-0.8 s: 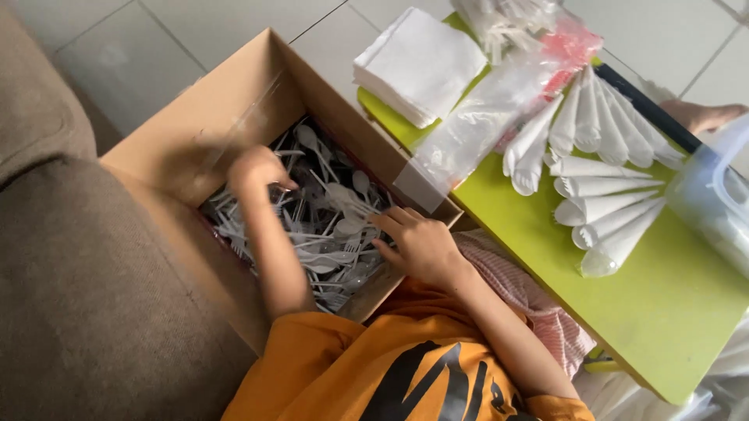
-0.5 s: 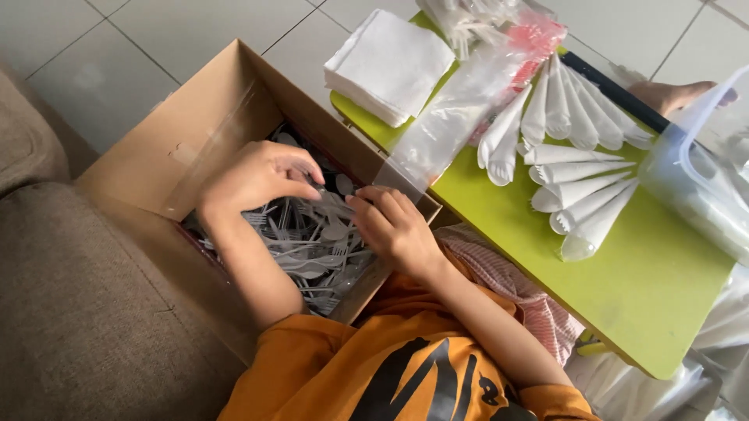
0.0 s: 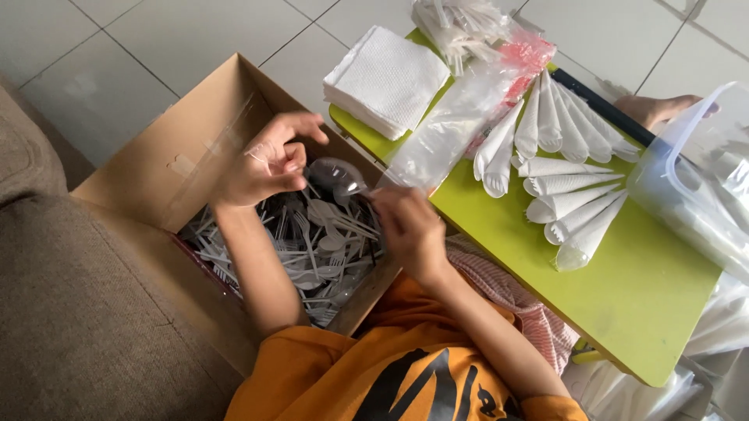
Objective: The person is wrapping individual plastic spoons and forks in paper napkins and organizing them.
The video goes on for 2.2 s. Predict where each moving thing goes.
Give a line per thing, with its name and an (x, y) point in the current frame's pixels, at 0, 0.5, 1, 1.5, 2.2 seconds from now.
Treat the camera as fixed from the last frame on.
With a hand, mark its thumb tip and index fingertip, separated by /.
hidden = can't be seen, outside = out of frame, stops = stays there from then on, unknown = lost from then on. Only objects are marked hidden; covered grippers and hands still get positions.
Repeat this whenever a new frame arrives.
clear plastic spoon: (353, 189) (395, 164) (397, 174) (382, 198) (376, 171)
clear plastic fork: (264, 157) (369, 147) (376, 156) (374, 138) (369, 162)
left hand: (314, 184)/(319, 117) (370, 155)/(409, 95) (373, 142)/(373, 79) (399, 142)/(334, 74) (336, 111)/(372, 114)
right hand: (376, 202)/(378, 200) (400, 169)/(398, 165) (408, 181)/(407, 172) (396, 202)/(393, 176) (397, 202)/(388, 172)

